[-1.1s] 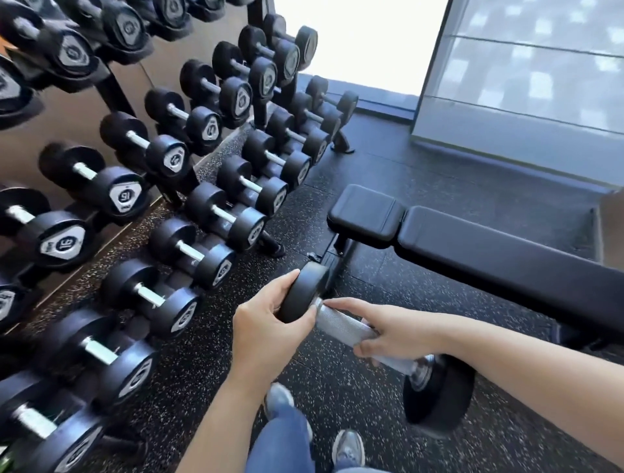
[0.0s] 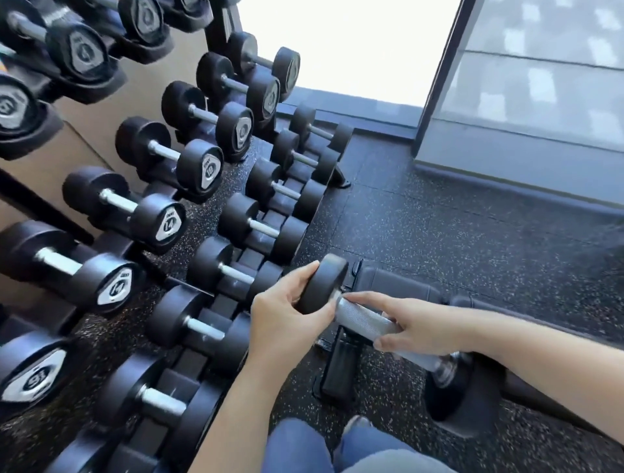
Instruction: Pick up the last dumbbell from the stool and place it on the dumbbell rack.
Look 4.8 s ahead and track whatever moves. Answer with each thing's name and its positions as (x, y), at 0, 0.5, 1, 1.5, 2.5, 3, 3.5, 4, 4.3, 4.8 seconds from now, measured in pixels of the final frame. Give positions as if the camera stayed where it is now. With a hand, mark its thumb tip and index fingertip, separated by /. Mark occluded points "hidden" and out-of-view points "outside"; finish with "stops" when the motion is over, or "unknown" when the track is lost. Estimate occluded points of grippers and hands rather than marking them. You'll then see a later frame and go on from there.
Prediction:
small black dumbbell with chrome handle: (388, 335) (339, 197) (336, 139) (386, 82) (345, 1) outside outside outside outside outside
left hand: (343, 301)/(324, 262) (311, 173)/(306, 142) (317, 116)/(316, 96) (371, 64)/(372, 47) outside outside outside outside outside outside
right hand: (369, 340)/(338, 292) (329, 209)/(315, 178) (328, 151)/(320, 125) (377, 91)/(370, 74) (338, 16)/(327, 5) outside outside outside outside outside

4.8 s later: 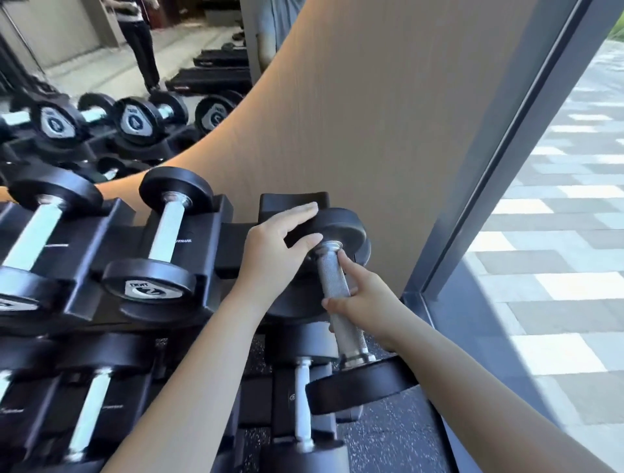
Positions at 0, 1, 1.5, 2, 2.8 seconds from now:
small black dumbbell with chrome handle: (341, 302) (300, 233) (292, 229) stops
left hand: (317, 233)/(316, 202) (277, 255)/(280, 232) (280, 267)/(280, 242) (280, 272)/(281, 245) (280, 276)/(278, 246)
right hand: (321, 297)/(334, 242) (286, 226)/(308, 189) (285, 228)/(298, 199) (298, 275)/(299, 248) (313, 279)/(316, 254)

